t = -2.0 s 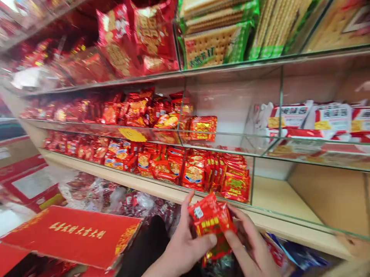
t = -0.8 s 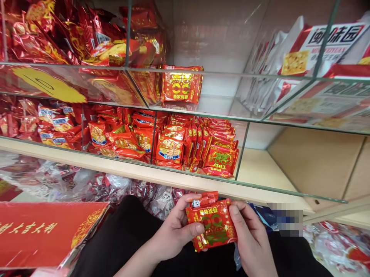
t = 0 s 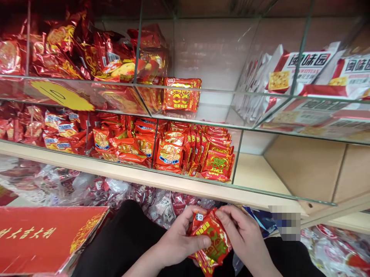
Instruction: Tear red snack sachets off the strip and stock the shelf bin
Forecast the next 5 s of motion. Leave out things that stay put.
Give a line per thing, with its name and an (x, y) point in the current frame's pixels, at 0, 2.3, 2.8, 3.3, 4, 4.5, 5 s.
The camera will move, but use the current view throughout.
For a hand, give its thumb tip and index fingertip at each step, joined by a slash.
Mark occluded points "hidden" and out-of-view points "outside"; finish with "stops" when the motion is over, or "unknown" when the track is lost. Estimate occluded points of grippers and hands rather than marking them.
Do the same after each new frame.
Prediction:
red and gold snack sachet: (213, 242) (183, 67) (176, 97) (179, 95) stops
right hand: (220, 214)/(217, 217) (183, 43)/(200, 53) (183, 96)/(188, 92) (179, 59)/(193, 52) (209, 219)/(209, 222) unknown

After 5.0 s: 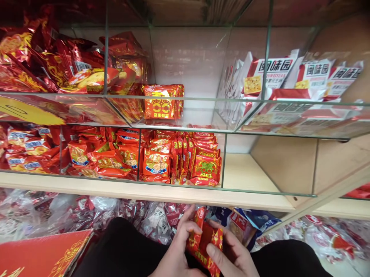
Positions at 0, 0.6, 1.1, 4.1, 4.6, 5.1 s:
red and gold snack sachet: (209, 248) (218, 248) (218, 256) (159, 105) stops
small bunch of red snack sachets: (197, 233) (189, 274) outside (201, 249) (204, 250) (208, 248)
left hand: outside/(200, 238) (200, 244)/(196, 248) (204, 248)/(211, 268) (200, 243)/(195, 223) (189, 225)/(197, 239) (188, 224)/(194, 231)
right hand: (210, 243)/(208, 222) (227, 227)/(220, 215) (231, 228)/(229, 245) (212, 227)/(208, 229) (217, 228)/(214, 243) (224, 223)/(221, 240)

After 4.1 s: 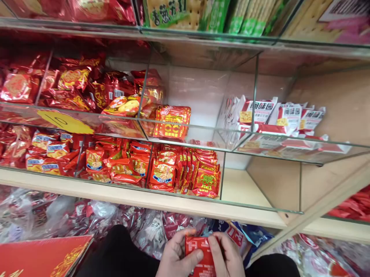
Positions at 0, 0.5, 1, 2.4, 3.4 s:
small bunch of red snack sachets: (201, 257) (203, 258) (207, 257) (202, 255) (211, 253)
left hand: (200, 250)/(196, 232) (190, 233)/(196, 248) (189, 232)/(194, 240) (187, 229)/(186, 244) (191, 233)/(196, 241)
right hand: (212, 235)/(208, 239) (216, 237)/(213, 253) (222, 234)/(219, 251) (221, 234)/(215, 242) (227, 234)/(221, 243)

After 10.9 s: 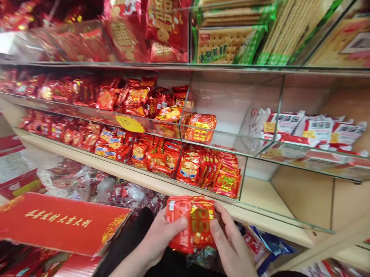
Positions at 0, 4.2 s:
red and gold snack sachet: (202, 223) (225, 123)
right hand: (215, 216)/(212, 203) (215, 152)/(220, 155)

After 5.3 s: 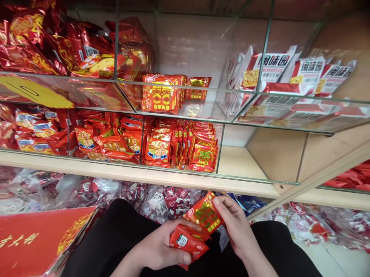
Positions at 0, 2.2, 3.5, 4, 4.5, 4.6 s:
bunch of red snack sachets: (188, 243) hidden hidden (186, 229) (193, 229) (190, 218)
red and gold snack sachet: (205, 215) hidden (196, 92) stops

